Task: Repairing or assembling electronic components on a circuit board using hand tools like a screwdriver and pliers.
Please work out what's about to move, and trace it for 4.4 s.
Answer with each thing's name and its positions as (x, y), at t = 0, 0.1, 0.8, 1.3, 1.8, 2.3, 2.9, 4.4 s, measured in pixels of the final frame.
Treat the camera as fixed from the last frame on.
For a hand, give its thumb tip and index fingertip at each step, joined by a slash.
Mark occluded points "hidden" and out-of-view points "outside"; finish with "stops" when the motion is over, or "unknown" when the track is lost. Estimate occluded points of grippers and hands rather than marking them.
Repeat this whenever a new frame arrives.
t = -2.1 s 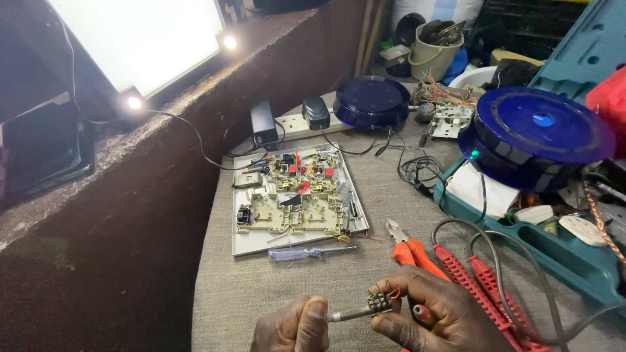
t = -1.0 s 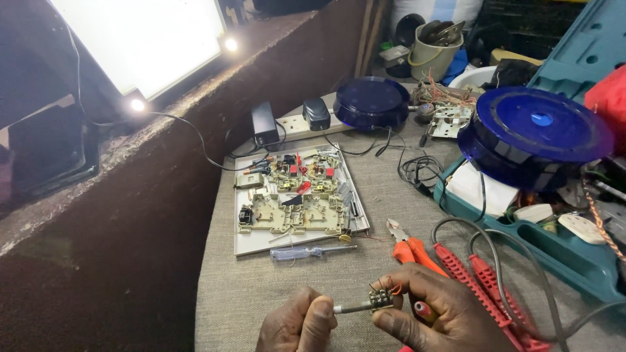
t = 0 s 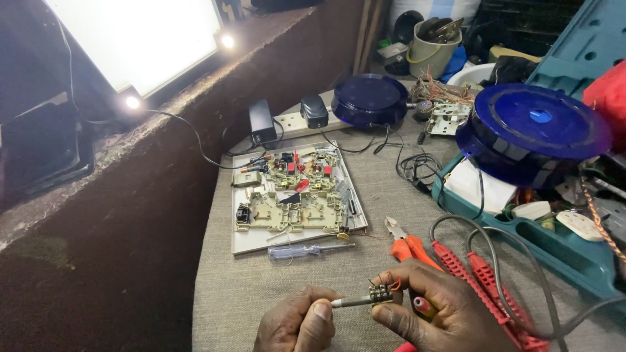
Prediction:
left hand: (325, 303)/(344, 311) (324, 302)/(339, 312) (322, 298)/(332, 340) (330, 305)/(331, 314) (336, 312)/(336, 301) (331, 305)/(327, 301) (323, 302)/(323, 337) (321, 301)/(326, 332)

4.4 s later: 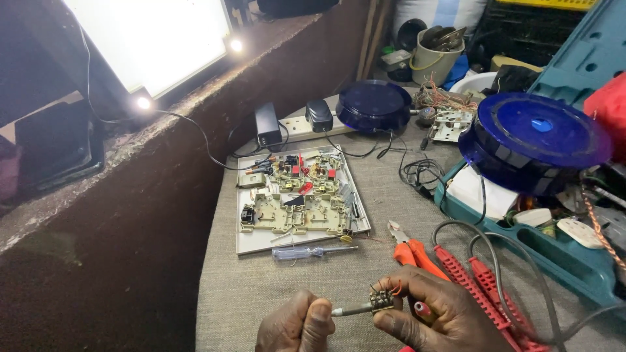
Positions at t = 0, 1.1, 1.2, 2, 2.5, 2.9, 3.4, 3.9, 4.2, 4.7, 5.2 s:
left hand: (325, 301)/(329, 332) (331, 306)/(332, 300) (331, 307)/(332, 300) (321, 299)/(327, 329) (322, 296)/(326, 330) (330, 303)/(333, 316) (331, 311)/(335, 307) (331, 307)/(335, 302) (334, 310)/(334, 298) (328, 308)/(326, 332) (322, 303)/(331, 333)

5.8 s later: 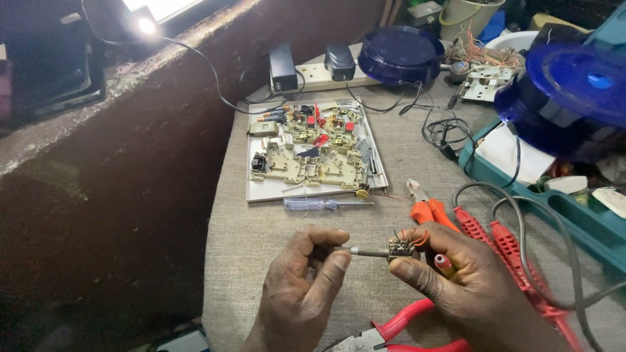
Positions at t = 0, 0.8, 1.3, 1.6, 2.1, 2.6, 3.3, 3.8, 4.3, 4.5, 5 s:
long-shaft potentiometer with short wires: (391, 252) (391, 253) (390, 254) (392, 252) (395, 243) (407, 226) (522, 135) (519, 153) (500, 163) (501, 161) (488, 160)
red and yellow screwdriver: (444, 265) (444, 265) (443, 265) (445, 264) (448, 256) (469, 244) (611, 149) (603, 178) (577, 186) (573, 184) (544, 190)
left hand: (345, 256)/(348, 242) (341, 248)/(341, 275) (343, 251)/(341, 271) (345, 255)/(345, 259) (356, 257)/(360, 250) (384, 244)/(389, 234) (479, 113)/(487, 110) (488, 149)/(503, 144) (482, 148)/(494, 152) (487, 145)/(492, 152) (473, 145)/(472, 153)
right hand: (396, 266)/(389, 252) (397, 267)/(391, 251) (395, 271)/(391, 248) (397, 265)/(390, 252) (402, 256)/(394, 234) (417, 240)/(411, 217) (540, 139)/(544, 115) (535, 157)/(545, 139) (517, 161)/(519, 149) (514, 162)/(515, 148) (486, 175)/(484, 157)

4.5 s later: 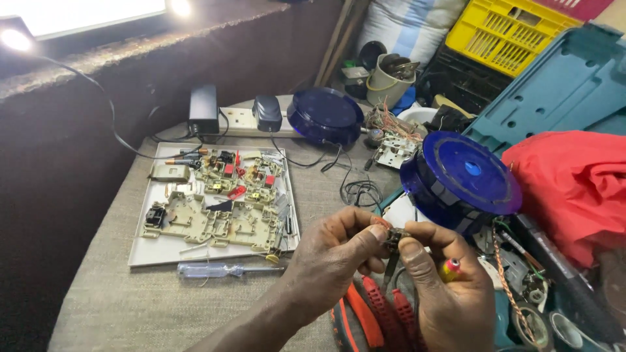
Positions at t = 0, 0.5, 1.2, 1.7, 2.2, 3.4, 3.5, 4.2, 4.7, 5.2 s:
red and yellow screwdriver: (449, 271) (428, 272) (434, 273) (435, 273) (429, 273) stops
left hand: (382, 229)/(387, 233) (372, 226)/(371, 233) (375, 226)/(378, 227) (377, 225)/(374, 232) (368, 228)/(374, 227) (370, 224)/(372, 232) (364, 225)/(374, 229) (371, 229)/(370, 225) (367, 222)/(368, 227) (368, 223)/(369, 228)
right hand: (405, 245)/(407, 229) (383, 254)/(383, 234) (390, 252)/(389, 231) (389, 251)/(391, 230) (388, 251)/(387, 228) (389, 249)/(387, 227) (387, 250)/(385, 227) stops

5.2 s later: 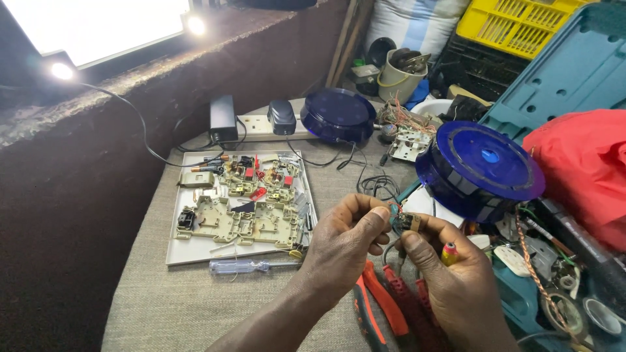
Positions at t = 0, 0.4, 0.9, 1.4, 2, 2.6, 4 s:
long-shaft potentiometer with short wires: (406, 224) (406, 223) (410, 221) (409, 223) (407, 224) (406, 224) (426, 216)
red and yellow screwdriver: (450, 254) (449, 253) (450, 253) (449, 254) (448, 254) (449, 254) (472, 251)
left hand: (385, 210)/(387, 215) (386, 209)/(389, 219) (388, 219)/(400, 213) (388, 218)/(395, 217) (387, 217)/(391, 221) (385, 217)/(391, 218) (397, 237)/(399, 237)
right hand: (407, 234)/(401, 219) (408, 234)/(402, 218) (410, 232)/(401, 215) (408, 233)/(399, 214) (408, 234)/(403, 216) (406, 234)/(402, 216) (429, 228)/(438, 210)

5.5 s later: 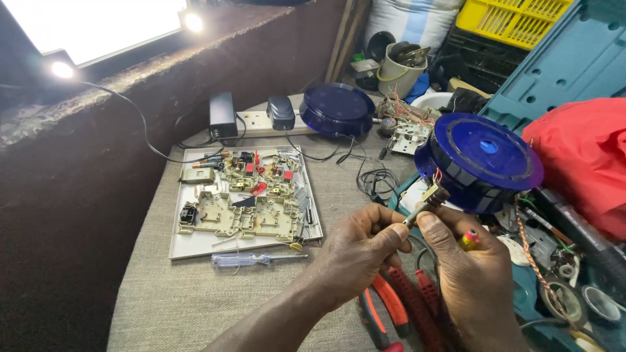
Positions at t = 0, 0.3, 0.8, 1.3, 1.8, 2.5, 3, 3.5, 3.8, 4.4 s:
long-shaft potentiometer with short wires: (430, 199) (432, 200) (435, 195) (443, 203) (442, 202) (438, 203) (442, 202) (202, 216) (188, 217) (205, 200)
red and yellow screwdriver: (468, 241) (471, 237) (469, 236) (469, 235) (470, 235) (464, 237) (469, 237) (451, 242) (440, 247) (436, 247)
left hand: (406, 225)/(406, 229) (409, 231)/(409, 229) (412, 233)/(406, 235) (415, 235)/(405, 241) (413, 235)/(412, 243) (411, 243)/(396, 244) (414, 239)/(399, 245) (200, 262)/(190, 282) (180, 257)/(172, 275) (203, 228)/(194, 244)
right hand: (423, 218)/(419, 207) (425, 214)/(420, 203) (426, 216)/(421, 201) (428, 214)/(422, 206) (431, 216)/(424, 208) (424, 219)/(415, 209) (427, 218)/(416, 209) (414, 217)/(398, 212) (402, 219)/(386, 218) (394, 229)/(383, 224)

